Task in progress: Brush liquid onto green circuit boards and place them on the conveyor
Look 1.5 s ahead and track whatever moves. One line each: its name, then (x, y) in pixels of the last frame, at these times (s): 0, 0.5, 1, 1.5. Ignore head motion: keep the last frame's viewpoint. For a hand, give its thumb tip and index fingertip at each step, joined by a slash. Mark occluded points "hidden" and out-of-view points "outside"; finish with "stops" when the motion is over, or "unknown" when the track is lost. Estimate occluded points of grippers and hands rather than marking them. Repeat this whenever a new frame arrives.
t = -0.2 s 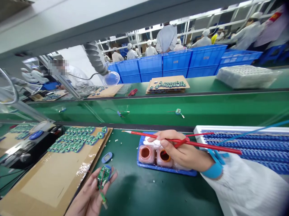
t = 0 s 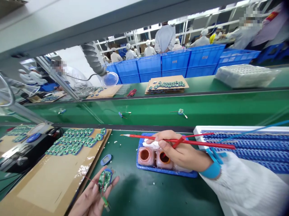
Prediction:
green circuit board with wires: (105, 179) (109, 182) (117, 187) (131, 188)
bunch of red paintbrushes: (179, 141) (205, 138) (245, 161) (266, 172)
left hand: (102, 186)/(98, 170) (107, 189)/(102, 169) (115, 196)/(106, 170) (125, 199)/(121, 166)
right hand: (161, 141)/(155, 144) (181, 135)/(177, 137) (217, 149)/(208, 148) (225, 158)/(219, 155)

